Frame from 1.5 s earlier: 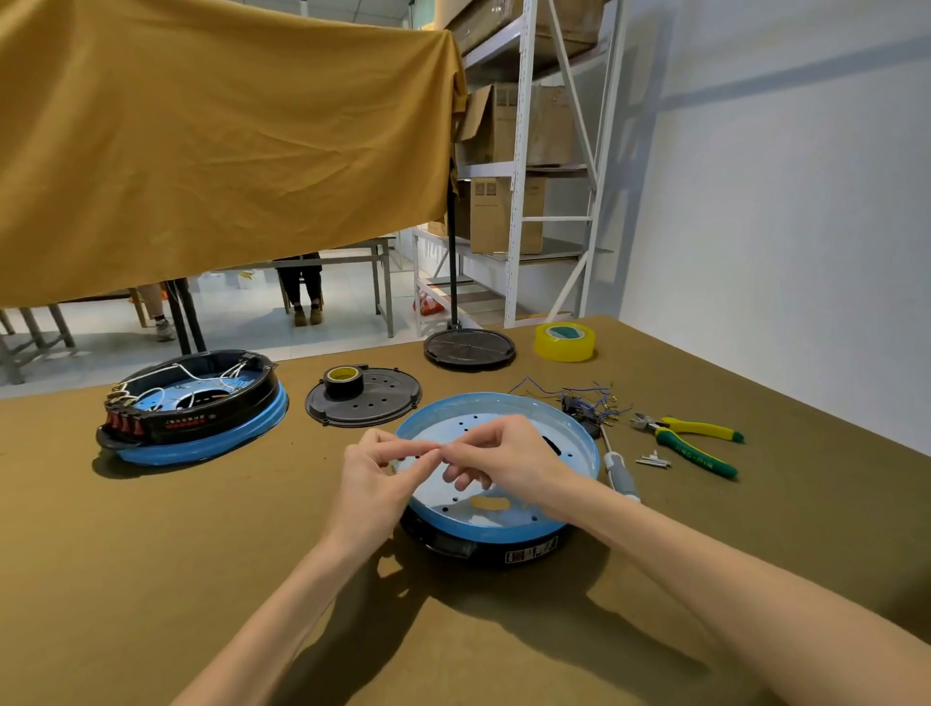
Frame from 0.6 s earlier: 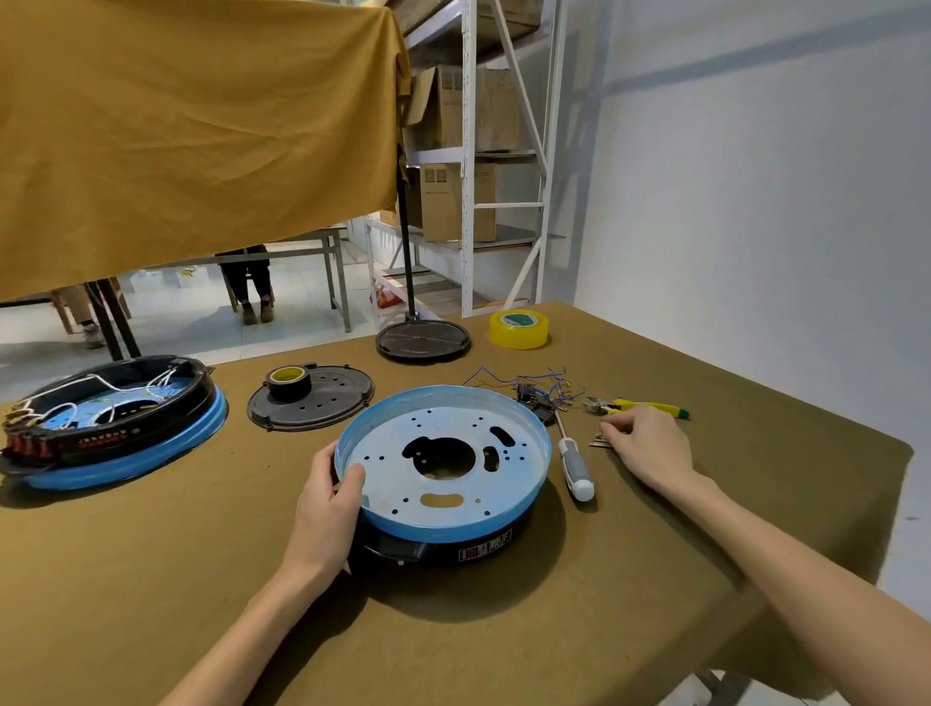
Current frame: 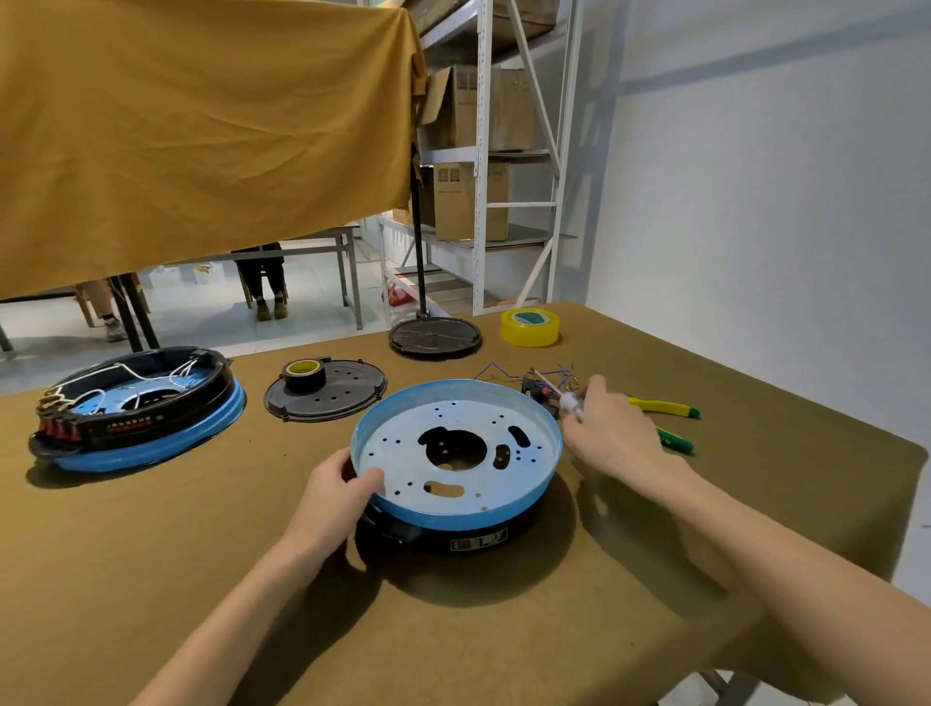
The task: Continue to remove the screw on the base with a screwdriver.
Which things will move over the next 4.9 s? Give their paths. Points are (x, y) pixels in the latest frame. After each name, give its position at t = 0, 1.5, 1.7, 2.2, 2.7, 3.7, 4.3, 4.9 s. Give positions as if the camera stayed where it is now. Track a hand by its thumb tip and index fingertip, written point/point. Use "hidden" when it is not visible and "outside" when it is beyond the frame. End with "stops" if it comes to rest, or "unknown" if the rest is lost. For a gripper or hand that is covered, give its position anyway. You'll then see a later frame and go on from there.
black plastic housing ring: (454, 536) (458, 538) (459, 542) (461, 547) (467, 547) stops
gray-handled screwdriver: (570, 402) (424, 336) (412, 338) (390, 338) (355, 343) (373, 355) (371, 354) (359, 347)
long silver screw: (482, 496) (482, 496) (482, 496) (482, 496) (369, 444) stops
left hand: (383, 470)/(369, 443) (360, 429)/(359, 452) (357, 431)/(361, 457) (358, 431)/(360, 458) (361, 438)/(364, 460) (364, 439)/(363, 465) (363, 440)/(364, 466) (366, 433)/(361, 454)
right hand: (572, 407)/(584, 399) (429, 320)/(448, 318) (410, 306)/(425, 312) (379, 318)/(398, 310) (335, 321)/(355, 296) (346, 336)/(363, 325) (328, 328)/(368, 315) (352, 343)/(337, 323)

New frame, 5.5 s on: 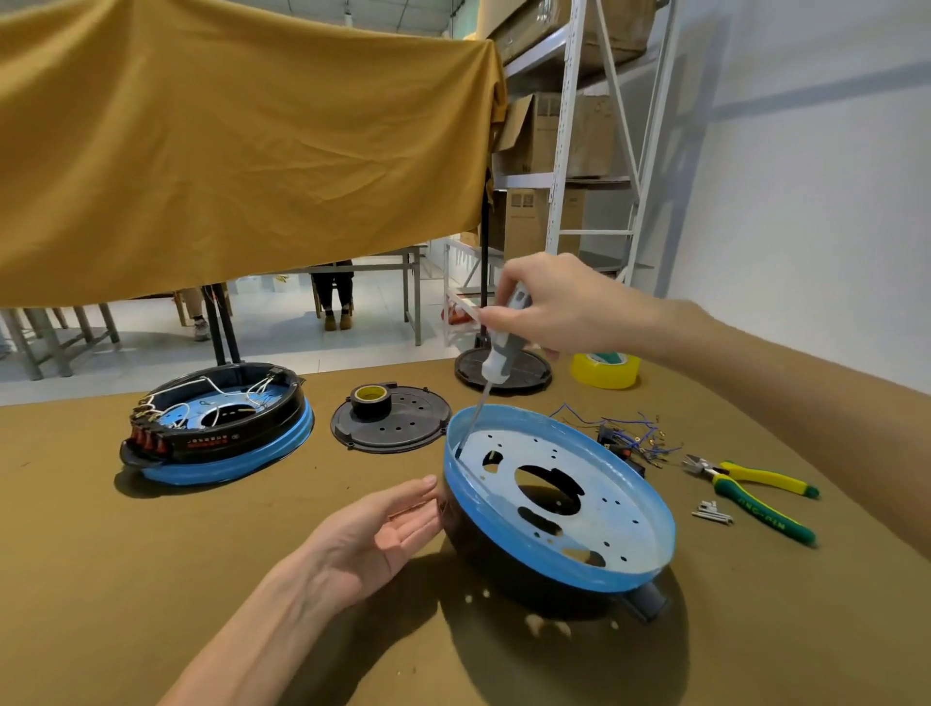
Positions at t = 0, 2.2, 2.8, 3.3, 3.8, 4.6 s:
blue perforated metal base plate: (557, 496) hidden (571, 571) (591, 563) stops
black plastic housing ring: (541, 590) hidden (523, 699) (587, 692) (582, 684) (577, 687)
gray-handled screwdriver: (499, 360) (508, 370) (490, 400) (493, 414) (490, 412) (503, 411)
long silver screw: (458, 456) (484, 484) (471, 503) (478, 522) (477, 522) (485, 522)
right hand: (475, 307)/(499, 310) (469, 328)/(508, 327) (466, 366)/(469, 347) (444, 358)/(501, 363) (471, 383)/(465, 358) (481, 400)/(469, 366)

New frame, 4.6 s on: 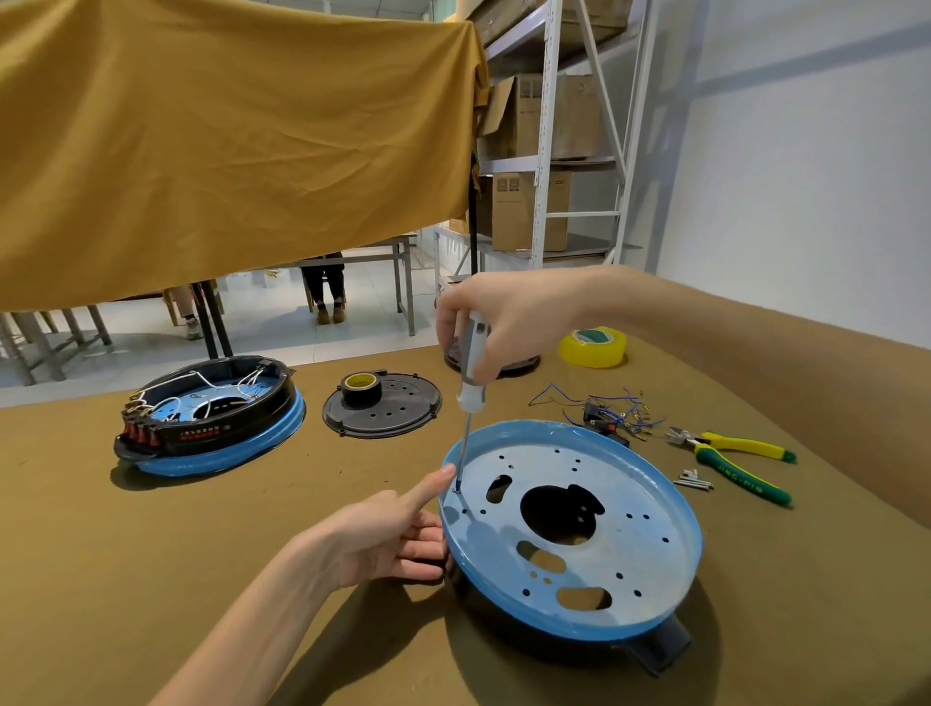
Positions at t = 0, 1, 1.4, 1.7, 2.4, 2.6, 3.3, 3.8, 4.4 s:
blue perforated metal base plate: (569, 525) (570, 526) (556, 506) (549, 508) (500, 505) (499, 505) (506, 520) stops
black plastic housing ring: (561, 645) (564, 648) (541, 620) (541, 623) (496, 618) (497, 619) (502, 632) (504, 636) (504, 626)
gray-handled screwdriver: (473, 383) (484, 383) (539, 388) (588, 376) (627, 470) (629, 478) stops
long silver screw: (458, 488) (455, 487) (445, 460) (426, 478) (426, 478) (426, 478) hidden hidden hidden
left hand: (460, 473)/(458, 537) (453, 467)/(458, 536) (434, 502)/(446, 508) (424, 465)/(439, 507) (409, 469)/(407, 512) (405, 468)/(407, 510) (407, 464)/(410, 518) (411, 472)/(411, 523) (412, 468)/(408, 525)
right hand: (460, 378)/(448, 345) (476, 379)/(467, 355) (533, 361)/(544, 368) (594, 363)/(590, 379) (612, 461)/(626, 450) (599, 416)/(595, 418) (396, 473)/(400, 477) (397, 476)/(405, 486) (402, 472)/(410, 485)

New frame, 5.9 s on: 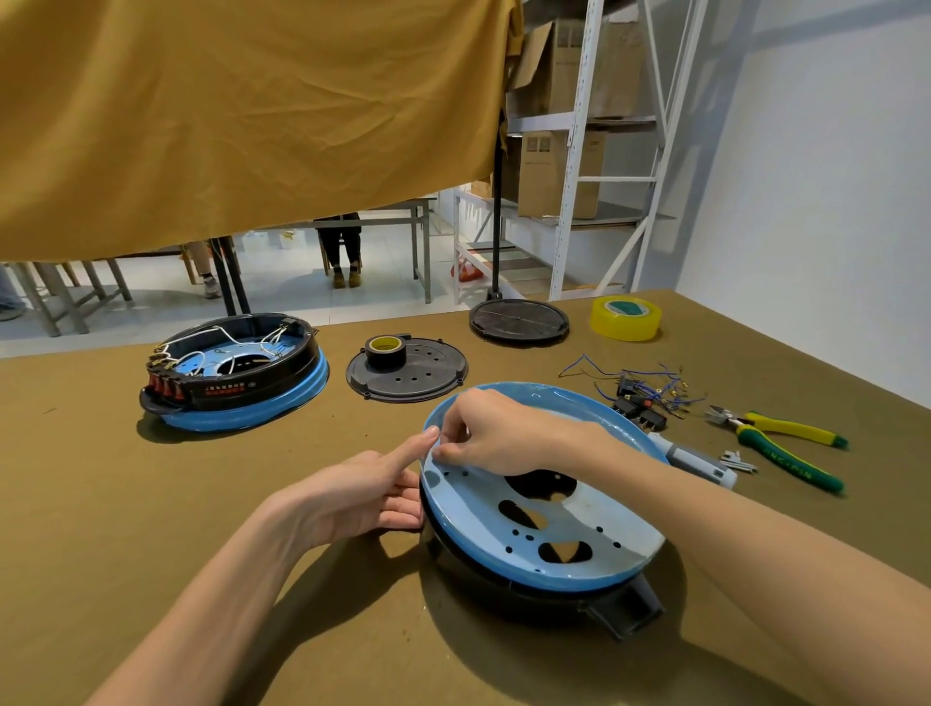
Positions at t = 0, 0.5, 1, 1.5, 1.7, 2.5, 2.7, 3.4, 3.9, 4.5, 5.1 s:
blue perforated metal base plate: (545, 488) (546, 487) (546, 487) (545, 489) (545, 489) (543, 488) (542, 487) (547, 496) (548, 484) (578, 466) (574, 477)
black plastic housing ring: (537, 603) (536, 604) (537, 605) (537, 605) (537, 604) (538, 602) (539, 602) (540, 604) (535, 593) (533, 550) (534, 559)
long silver screw: hidden hidden hidden hidden hidden hidden hidden (447, 444) (488, 431) hidden hidden
left hand: (443, 434)/(441, 495) (447, 438)/(440, 494) (446, 440)/(441, 496) (446, 437)/(439, 495) (445, 436)/(437, 495) (440, 431)/(436, 491) (440, 431)/(438, 490) (448, 432)/(439, 486) (443, 419)/(447, 496) (442, 467)/(455, 461) (431, 474)/(443, 496)
right hand: (430, 446)/(453, 461) (425, 448)/(445, 458) (429, 450)/(437, 449) (437, 445)/(433, 449) (429, 446)/(445, 451) (428, 442)/(437, 446) (424, 448)/(441, 450) (446, 437)/(441, 436) (498, 393)/(495, 400) (516, 374)/(513, 387) (492, 391)/(493, 406)

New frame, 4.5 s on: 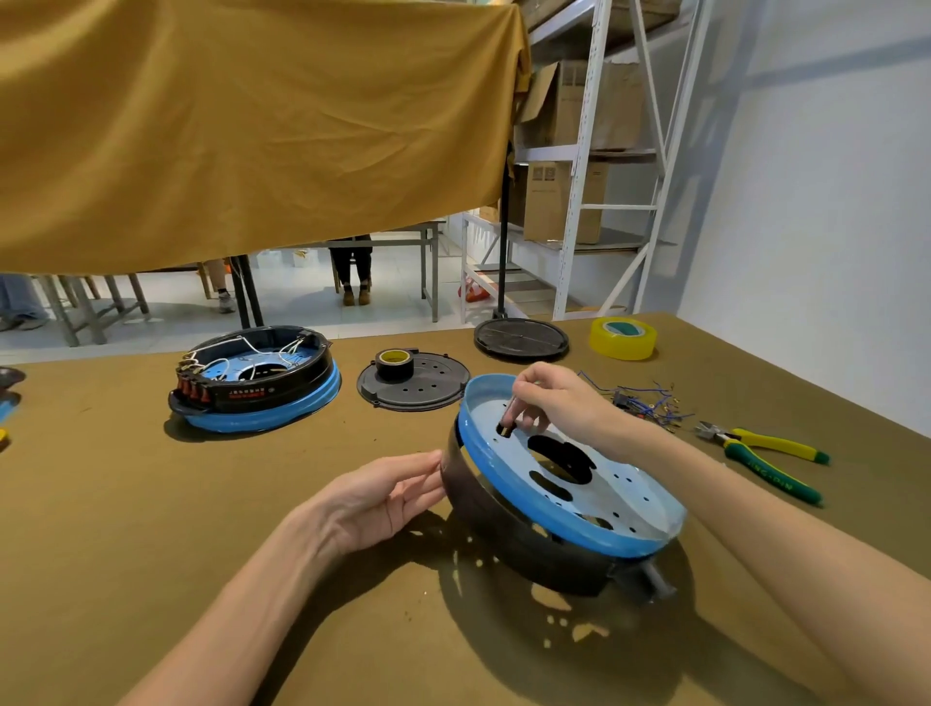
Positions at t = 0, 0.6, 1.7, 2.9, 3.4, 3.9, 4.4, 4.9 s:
blue perforated metal base plate: (567, 466) (564, 477) (561, 447) (542, 482) stops
black plastic housing ring: (527, 546) (528, 558) (546, 522) (526, 591) stops
long silver screw: hidden hidden hidden (486, 425) (546, 424) hidden hidden hidden
left hand: (445, 465)/(456, 461) (435, 474)/(445, 494) (445, 423)/(461, 440) (469, 408)/(477, 397) (501, 434)/(513, 411) (474, 436)/(500, 438) (473, 436)/(499, 440) (457, 427)/(476, 410)
right hand: (514, 383)/(511, 394) (492, 398)/(493, 412) (511, 356)/(505, 365) (480, 410)/(471, 419) (543, 407)/(536, 414) (729, 453)/(728, 459) (710, 471)/(708, 472) (700, 435)/(686, 435)

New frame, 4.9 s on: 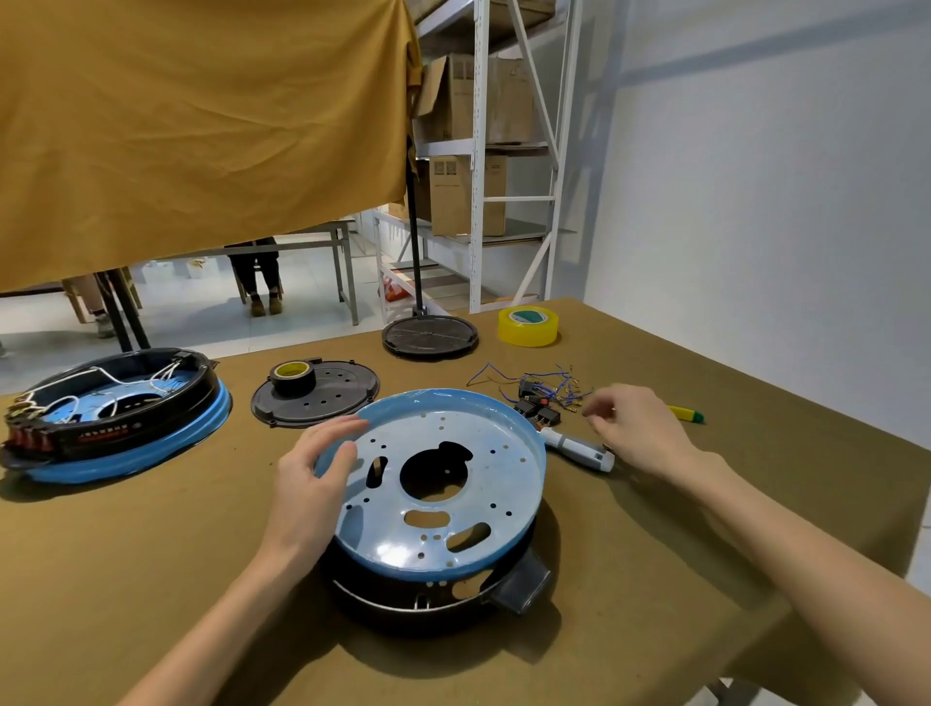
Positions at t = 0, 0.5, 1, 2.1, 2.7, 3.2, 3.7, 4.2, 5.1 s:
blue perforated metal base plate: (435, 479) (426, 491) (473, 445) (461, 470) (470, 524) (479, 573) (483, 583) stops
black plastic housing ring: (432, 598) (425, 609) (436, 576) (395, 445) (395, 445) (395, 445) (393, 432) (374, 331) (386, 421)
left hand: (351, 440)/(370, 418) (336, 482)/(345, 470) (326, 535)/(337, 538) (366, 452)/(364, 456) (361, 568)/(379, 528) (327, 566)/(374, 525) (369, 478)/(363, 473) (303, 356)/(337, 364) (345, 438)/(330, 455)
right hand: (593, 413)/(582, 414) (506, 447)/(501, 417) (576, 426)/(555, 412) (536, 393)/(532, 376) (576, 520)/(549, 473) (592, 523)/(520, 497) (470, 442)/(458, 395) (435, 360)/(449, 368) (427, 499)/(446, 445)

